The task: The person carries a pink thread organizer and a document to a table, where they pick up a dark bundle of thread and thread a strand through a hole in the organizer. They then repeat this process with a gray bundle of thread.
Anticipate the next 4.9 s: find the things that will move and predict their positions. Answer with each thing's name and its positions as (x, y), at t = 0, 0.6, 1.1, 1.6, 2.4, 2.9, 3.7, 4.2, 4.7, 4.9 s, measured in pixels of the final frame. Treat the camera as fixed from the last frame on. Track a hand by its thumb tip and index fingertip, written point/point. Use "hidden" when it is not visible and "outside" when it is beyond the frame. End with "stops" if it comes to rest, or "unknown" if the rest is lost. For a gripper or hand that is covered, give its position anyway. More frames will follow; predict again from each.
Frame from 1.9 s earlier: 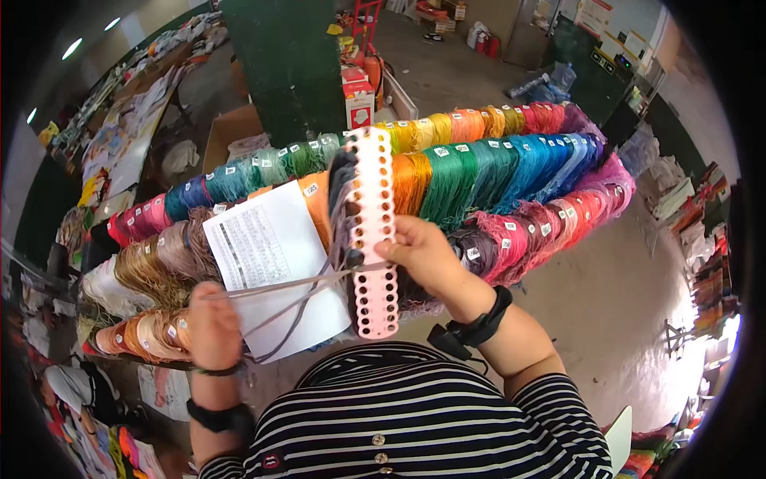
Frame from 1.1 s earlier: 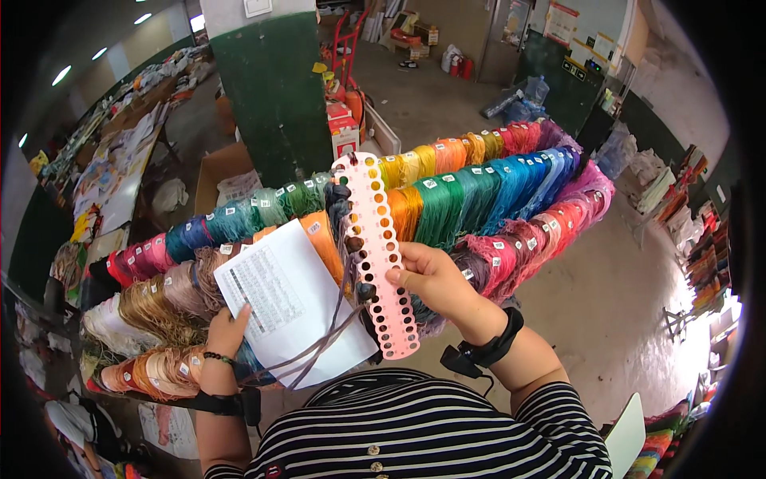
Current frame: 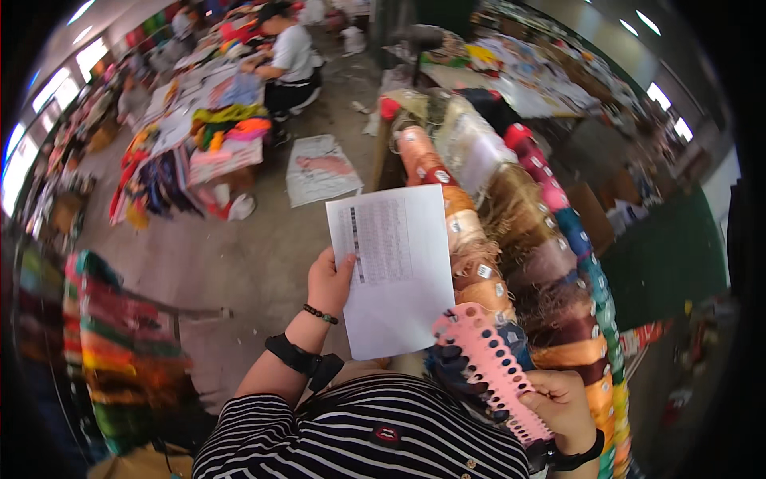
pink thread organizer with a few gray strands: (493, 371) (273, 159) (196, 139) (178, 144) (119, 175) (90, 215) (81, 243) (50, 278) (43, 290) (41, 294)
white printed document: (393, 269) (212, 250) (161, 270) (129, 219) (96, 226) (110, 280) (84, 358) (66, 350) (46, 344) (51, 354)
left hand: (350, 257)/(346, 253) (180, 272)/(184, 270) (136, 291)/(137, 291) (110, 225)/(109, 228) (80, 230)/(81, 233) (96, 291)/(98, 296) (79, 343)/(82, 353) (59, 346)/(61, 350) (42, 345)/(44, 349) (48, 353)/(49, 354)
right hand: (521, 399)/(518, 383) (281, 151)/(275, 144) (198, 130)/(197, 132) (181, 137)/(179, 142) (123, 167)/(125, 171) (96, 204)/(98, 209) (81, 248)/(82, 245) (49, 273)/(51, 272) (44, 285)/(45, 284) (42, 291)/(42, 290)

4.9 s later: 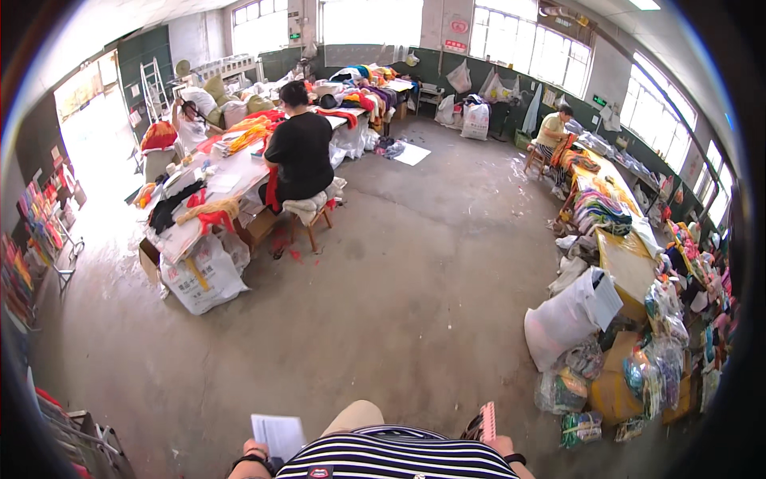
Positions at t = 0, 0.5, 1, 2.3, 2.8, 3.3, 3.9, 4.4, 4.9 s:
pink thread organizer with a few gray strands: (487, 424) (467, 295) (492, 218) (483, 131) (452, 117) (454, 98) (428, 80) (404, 70) (378, 81)
white printed document: (279, 435) (325, 270) (381, 221) (420, 137) (419, 108) (421, 105) (411, 102) (406, 92) (417, 92)
left hand: (265, 447)/(263, 446) (341, 278)/(334, 281) (379, 227)/(374, 231) (420, 141)/(417, 144) (424, 111)/(421, 114) (421, 107)/(420, 110) (414, 104)/(412, 106) (406, 94)/(405, 96) (419, 92)/(420, 93)
right hand: (485, 445)/(487, 445) (499, 337)/(503, 342) (498, 229)/(501, 233) (485, 136)/(485, 138) (472, 117)/(472, 118) (459, 99)/(460, 100) (434, 81)/(433, 81) (407, 72)/(407, 72) (381, 83)/(380, 84)

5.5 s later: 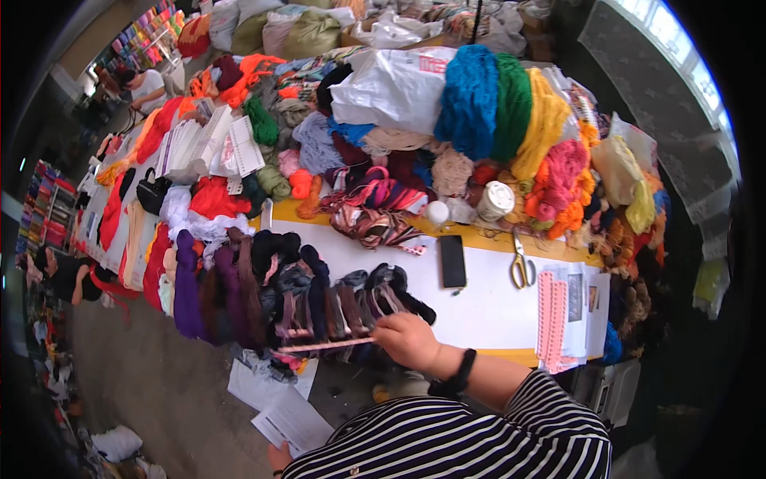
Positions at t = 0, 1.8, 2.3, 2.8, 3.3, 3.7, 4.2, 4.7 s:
pink thread organizer with a few gray strands: (329, 344) (500, 290) (506, 293) (506, 293) (506, 293) (506, 293) (511, 297) (506, 303)
white printed document: (292, 425) (453, 289) stops
pink thread organizer full of purple and dark strands: (329, 340) (499, 293) (505, 296) (505, 296) (505, 296) (505, 296) (510, 299) (504, 305)
dark navy and black thread bundle: (389, 297) (389, 297) (389, 297) (385, 295) (392, 309) (447, 365) (538, 368) (553, 368)
left hand: (281, 439)/(275, 439) (357, 345)/(357, 332) (359, 330)/(356, 321) (375, 341)/(372, 334) (386, 277)/(383, 269) (420, 374)/(422, 368) (499, 295)/(502, 282) (499, 301)/(497, 288)
right hand: (381, 339)/(380, 334) (522, 297)/(525, 292) (416, 354)/(405, 343) (382, 332)/(373, 317) (414, 337)/(411, 321) (443, 373)/(427, 348) (524, 394)/(521, 384) (535, 392)/(534, 381)

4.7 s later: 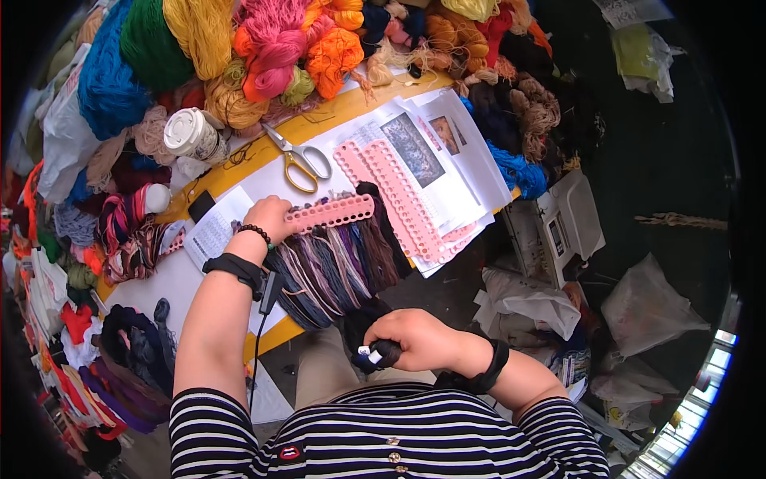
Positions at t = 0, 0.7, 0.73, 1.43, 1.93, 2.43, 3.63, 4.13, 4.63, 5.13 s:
pink thread organizer with a few gray strands: (323, 216) (321, 338) (318, 343) (251, 424) outside outside outside outside (189, 461) (218, 459)
pink thread organizer full of purple and dark strands: (323, 219) (322, 339) (319, 344) (254, 424) outside outside outside outside (188, 455) (218, 452)
dark navy and black thread bundle: (365, 335) (347, 348) (344, 350) (275, 400) outside hidden outside outside (226, 466) (256, 461)
left hand: (299, 227)/(290, 212) (319, 376)/(312, 366) (317, 385)/(311, 375) (280, 456)/(254, 440) outside outside outside outside outside outside
right hand: (385, 355)/(371, 342) (376, 353)/(336, 338) (377, 356)/(335, 338) (288, 455)/(263, 449) outside unknown

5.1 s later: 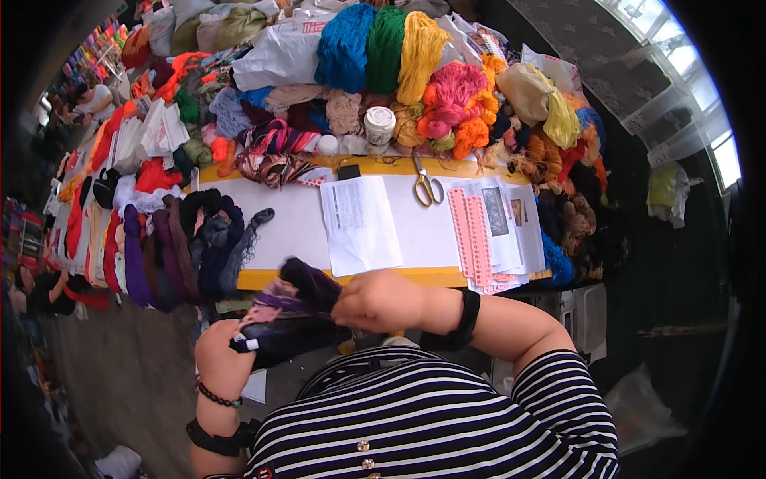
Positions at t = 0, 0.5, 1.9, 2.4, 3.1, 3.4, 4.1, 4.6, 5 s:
pink thread organizer with a few gray strands: (273, 305) (269, 335) (282, 325) (288, 323) (293, 317) (275, 285) (256, 257) (259, 260) (250, 273)
white printed document: (360, 224) (360, 226) (394, 246) (398, 251) (410, 253) (398, 249) (288, 266) (297, 270) (291, 275)
pink thread organizer full of purple and dark strands: (278, 301) (272, 332) (286, 322) (292, 321) (297, 315) (279, 281) (255, 236) (254, 227) (258, 220)
dark navy and black thread bundle: (291, 339) (284, 346) (301, 332) (313, 329) (318, 322) (307, 310) (253, 265) (266, 267) (252, 266)
left hand: (249, 344)/(243, 328) (253, 369)/(244, 363) (269, 350)/(261, 341) (275, 349)/(268, 340) (282, 341)/(275, 331) (267, 318)/(258, 306) (270, 264)/(270, 255) (289, 278)/(264, 265) (274, 276)/(253, 259)
right hand: (344, 316)/(341, 306) (380, 244)/(401, 241) (369, 278)/(381, 247) (400, 286)/(393, 275) (419, 264)/(428, 260) (403, 254)/(403, 248) (285, 277)/(278, 270) (290, 279)/(284, 271) (284, 283)/(275, 276)

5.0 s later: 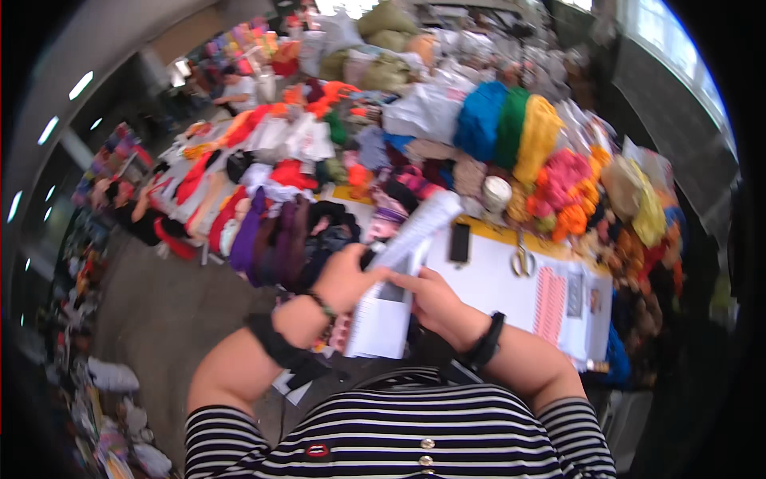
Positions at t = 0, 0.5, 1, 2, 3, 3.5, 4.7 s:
pink thread organizer with a few gray strands: (365, 263) hidden hidden (266, 148) hidden hidden hidden
white printed document: (395, 278) (365, 200) (266, 173) (275, 210) hidden hidden hidden
pink thread organizer full of purple and dark strands: (385, 228) hidden hidden (266, 148) hidden hidden hidden
dark navy and black thread bundle: (369, 259) (407, 254) (358, 265) (369, 265) (411, 333) (388, 317) (433, 258)
left hand: (384, 271)/(370, 255) (334, 195)/(338, 167) (258, 156)/(273, 165) (266, 188)/(267, 174) (390, 342)/(397, 334) (374, 311)/(386, 292) (432, 307)/(438, 290)
right hand: (391, 276)/(384, 271) (450, 211)/(411, 176) (365, 306)/(346, 331) (421, 285)/(386, 311) (427, 315)/(419, 298) (412, 286)/(395, 281) (460, 292)/(460, 265)

